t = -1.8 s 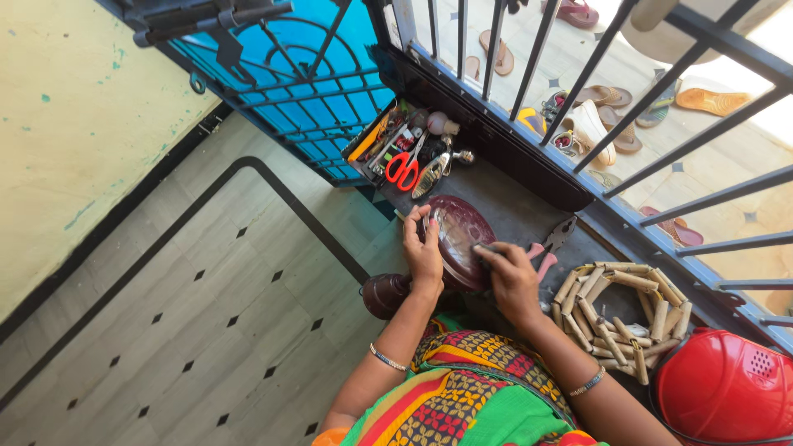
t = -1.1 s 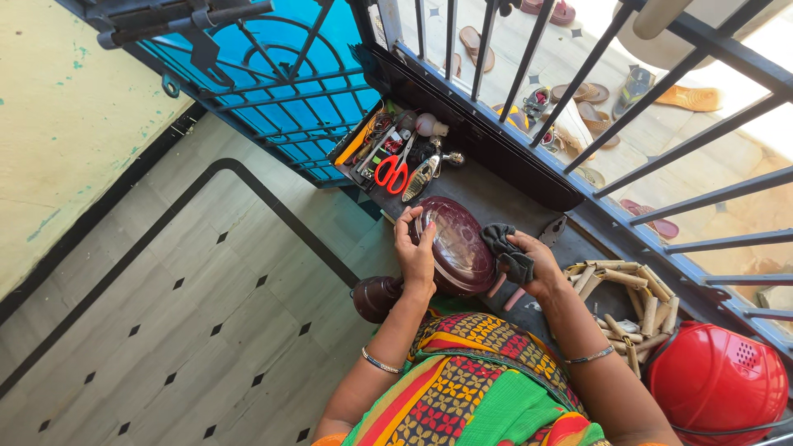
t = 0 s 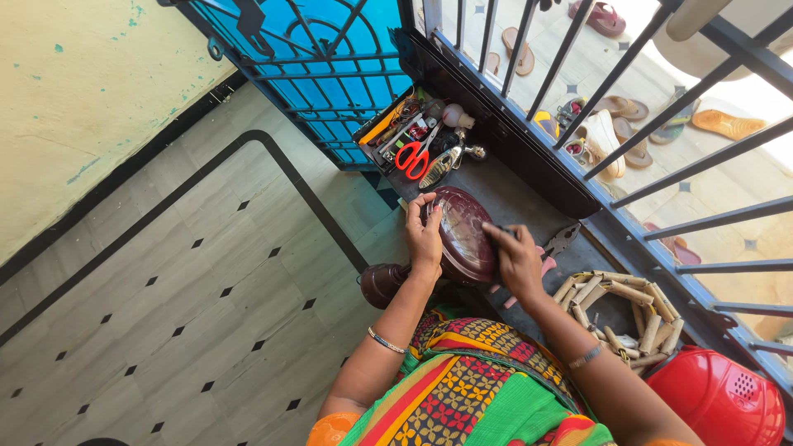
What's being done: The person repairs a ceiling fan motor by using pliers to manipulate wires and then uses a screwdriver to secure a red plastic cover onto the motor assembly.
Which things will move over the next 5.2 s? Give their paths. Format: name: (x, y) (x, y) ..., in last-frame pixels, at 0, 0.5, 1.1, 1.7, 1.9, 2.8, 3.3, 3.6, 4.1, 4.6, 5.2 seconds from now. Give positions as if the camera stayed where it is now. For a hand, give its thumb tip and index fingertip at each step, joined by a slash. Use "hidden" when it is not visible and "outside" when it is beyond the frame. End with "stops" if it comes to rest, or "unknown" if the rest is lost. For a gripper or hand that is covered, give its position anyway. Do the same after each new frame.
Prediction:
maroon ceiling fan motor assembly: (457, 238) (458, 237) (458, 239) (460, 239) (462, 238) (465, 242) (464, 249) (469, 248) (469, 226) (469, 245) (450, 225)
dark grey cloth: (502, 233) (489, 219) (482, 214) (489, 238) (501, 222) (482, 232) (477, 209) (484, 196) (471, 240) (493, 216) (472, 206)
left hand: (436, 207)/(434, 197) (441, 208)/(439, 198) (440, 210)/(437, 201) (442, 211)/(438, 202) (444, 214)/(439, 204) (445, 217)/(437, 199) (446, 227)/(439, 203) (449, 236)/(442, 205) (443, 248)/(427, 204) (448, 247)/(434, 208) (448, 239)/(432, 200)
right hand: (501, 242)/(486, 225) (491, 234)/(474, 213) (484, 228)/(465, 209) (495, 250)/(478, 235) (499, 233)/(485, 216) (481, 247)/(466, 232) (473, 249)/(465, 224) (478, 219)/(471, 197) (470, 275)/(465, 262) (494, 210)/(488, 200) (465, 242)/(458, 213)

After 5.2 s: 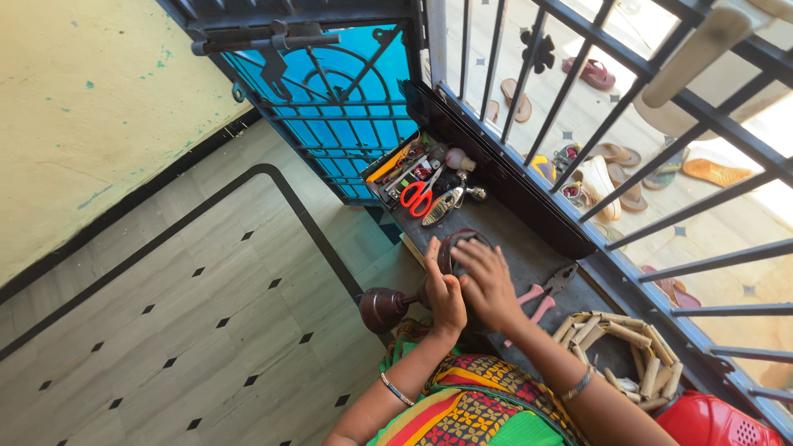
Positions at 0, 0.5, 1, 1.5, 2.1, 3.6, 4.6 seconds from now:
maroon ceiling fan motor assembly: (450, 264) (467, 277) (477, 279) (453, 280) (463, 278) stops
dark grey cloth: (471, 245) (501, 278) (497, 238) (515, 239) (523, 222) (520, 222) (500, 221)
left hand: (448, 278)/(432, 239) (450, 275)/(436, 238) (464, 282)/(446, 241) (513, 271)/(488, 225) (521, 268)/(502, 220) (500, 257)/(489, 218) (523, 265)/(477, 233)
right hand: (464, 280)/(457, 253) (495, 310)/(496, 277) (506, 250)/(495, 232) (513, 281)/(504, 252) (509, 255)/(508, 230) (503, 247)/(501, 223) (506, 247)/(490, 234)

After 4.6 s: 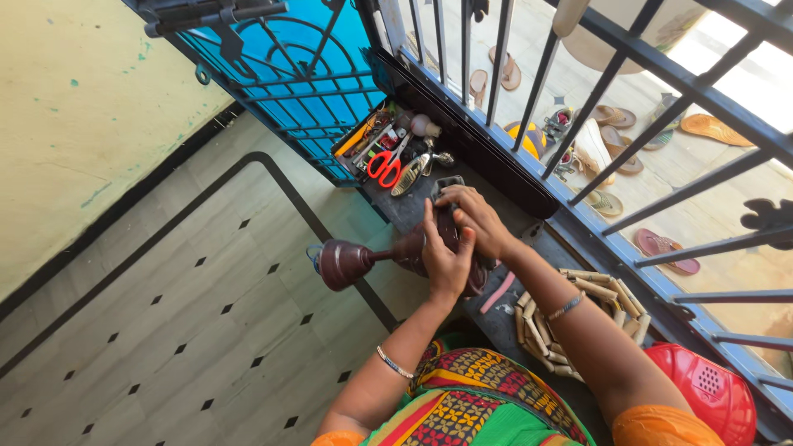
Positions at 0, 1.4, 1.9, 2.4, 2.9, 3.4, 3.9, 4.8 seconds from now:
maroon ceiling fan motor assembly: (418, 250) (432, 248) (433, 252) (422, 264) (410, 274) (420, 276) (418, 277) (446, 261)
dark grey cloth: (449, 187) (437, 196) (492, 288) (484, 261) (473, 250) (485, 225) (460, 221) (443, 208)
left hand: (470, 230)/(428, 201) (429, 236)/(412, 216) (444, 232)/(426, 216) (465, 221)/(439, 204) (442, 230)/(418, 214) (449, 244)/(432, 226) (440, 258)/(428, 229) (431, 249)/(413, 230)
right hand: (453, 213)/(442, 202) (438, 214)/(425, 198) (480, 223)/(481, 229) (482, 229)/(478, 211) (470, 241)/(475, 229) (483, 220)/(481, 218) (461, 225)/(453, 211) (441, 205)/(430, 200)

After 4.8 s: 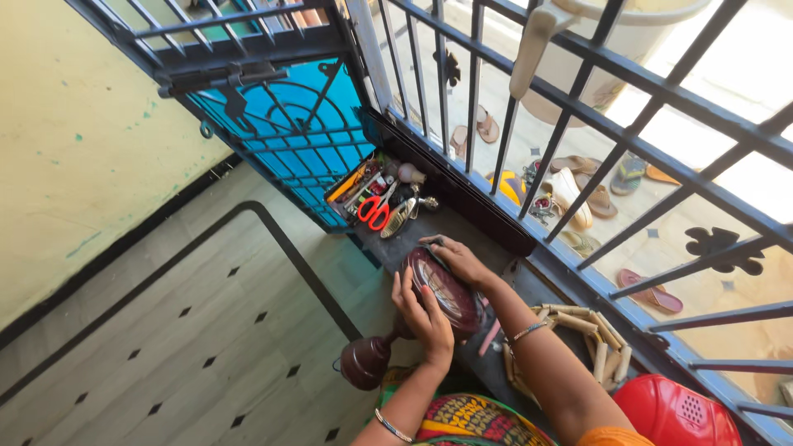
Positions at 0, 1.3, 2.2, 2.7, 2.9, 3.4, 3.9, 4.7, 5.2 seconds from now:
maroon ceiling fan motor assembly: (439, 295) (421, 278) (418, 291) (430, 289) (448, 293) (442, 272) (443, 234) (441, 244) (441, 244)
dark grey cloth: (434, 245) (486, 271) (484, 270) (498, 274) (524, 278) (498, 266) (490, 236) (546, 306) (552, 334)
pink-handled pliers: (492, 331) (492, 331) (492, 331) (492, 331) (492, 331) (492, 331) (492, 331) (492, 331) (502, 296)
left hand: (424, 282)/(407, 265) (477, 227)/(458, 209) (429, 312)/(444, 315) (383, 298)/(392, 287) (402, 294)/(411, 285) (429, 257)/(437, 263) (443, 226)/(442, 210) (457, 282)/(463, 274) (495, 326)/(508, 294)
right hand: (432, 242)/(421, 238) (468, 286)/(482, 244) (469, 277)/(489, 248) (480, 281)/(495, 247) (506, 281)/(518, 259) (485, 264)/(490, 253) (479, 232)/(489, 220) (537, 312)/(541, 289) (553, 345)/(548, 315)

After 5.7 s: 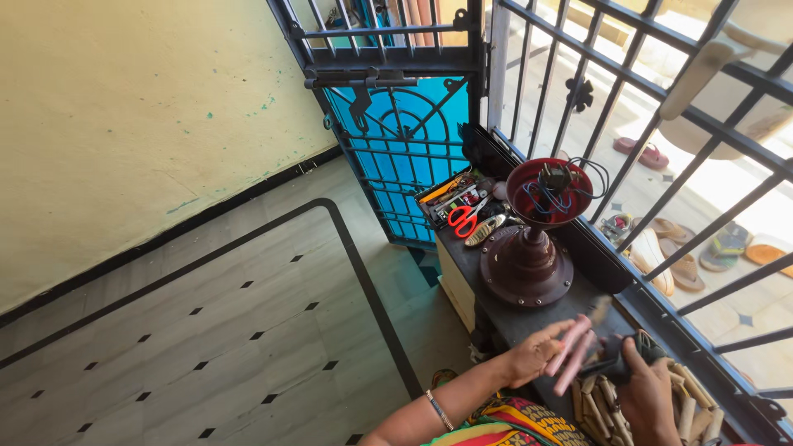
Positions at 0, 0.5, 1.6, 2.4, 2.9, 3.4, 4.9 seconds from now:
dark grey cloth: (622, 356) (603, 340) (610, 342) (586, 328) (597, 336) (583, 374) (610, 339)
pink-handled pliers: (579, 343) (566, 368) (574, 368) (567, 374) (558, 381) (567, 397) (566, 386)
left hand: (564, 342)/(579, 327) (564, 355)/(577, 390) (541, 366)/(536, 337) (539, 379)/(571, 383) (541, 397)/(556, 397) (548, 418)/(559, 413) (554, 402)/(558, 398)
right hand: (629, 336)/(630, 325) (607, 318)/(601, 323) (588, 345)/(600, 310) (621, 319)/(592, 293) (597, 347)/(620, 318) (578, 366)/(585, 364) (652, 333)/(633, 326)

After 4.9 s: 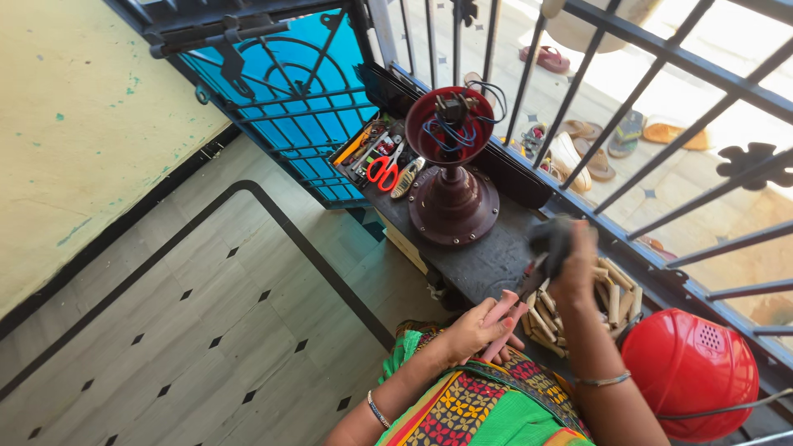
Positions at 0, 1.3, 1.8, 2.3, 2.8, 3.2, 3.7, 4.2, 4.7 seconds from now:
dark grey cloth: (549, 244) (708, 382) (724, 389) (708, 374) outside outside outside outside (474, 288)
pink-handled pliers: (514, 305) (509, 246) (488, 255) stops
blue-handled screwdriver: outside outside outside outside outside outside (726, 443) outside (481, 265)
left hand: (510, 319)/(514, 312) (508, 278)/(500, 241) (549, 367)/(598, 333) (523, 325)/(560, 294) (666, 371)/(699, 334) (629, 348)/(658, 321) (565, 348)/(585, 332) (512, 321)/(531, 300) (445, 291)/(460, 259)
right hand: (583, 228)/(566, 226) (757, 371)/(736, 373) (772, 380)/(757, 383) (728, 361)/(738, 372) outside outside (657, 443)/outside outside (460, 286)/(483, 278)

